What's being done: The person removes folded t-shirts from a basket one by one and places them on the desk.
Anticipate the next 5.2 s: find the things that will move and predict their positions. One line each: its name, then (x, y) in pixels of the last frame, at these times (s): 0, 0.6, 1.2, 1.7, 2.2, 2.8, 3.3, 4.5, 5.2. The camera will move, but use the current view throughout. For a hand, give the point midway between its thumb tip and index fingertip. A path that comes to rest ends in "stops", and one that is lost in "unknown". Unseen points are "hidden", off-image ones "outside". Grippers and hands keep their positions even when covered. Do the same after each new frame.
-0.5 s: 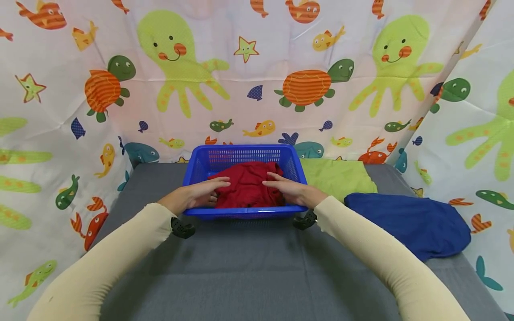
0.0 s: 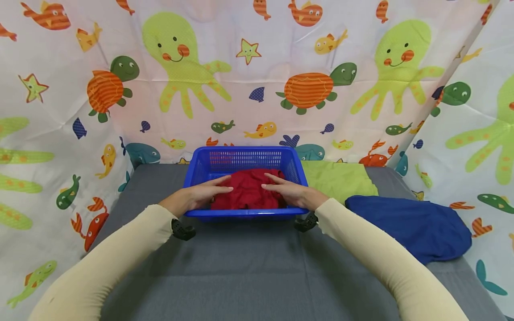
red folded t-shirt: (247, 189) (248, 190) (246, 189) (248, 183) (252, 179) (256, 183) (262, 185) (289, 189) (315, 200)
left hand: (234, 183) (233, 183) (231, 179) (231, 170) (230, 166) (230, 170) (234, 171) (257, 177) (281, 187)
right hand: (266, 180) (266, 184) (268, 181) (272, 170) (278, 162) (284, 164) (292, 165) (320, 169) (346, 180)

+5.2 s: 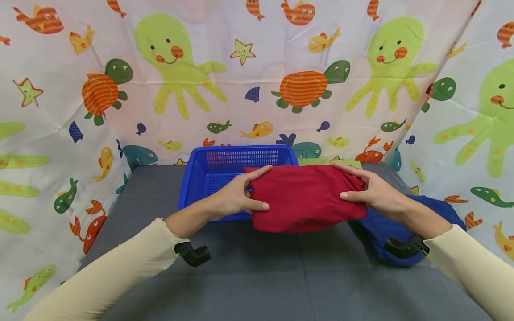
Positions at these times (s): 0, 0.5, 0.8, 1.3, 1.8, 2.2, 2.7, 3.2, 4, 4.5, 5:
red folded t-shirt: (307, 198) (324, 206) (333, 220) (336, 234) (336, 242) (329, 251) (319, 247) (313, 249) stops
left hand: (273, 185) (291, 193) (298, 206) (300, 228) (302, 242) (296, 245) (284, 240) (278, 244) stops
right hand: (337, 178) (355, 188) (362, 197) (363, 214) (360, 221) (355, 225) (345, 230) (339, 236) stops

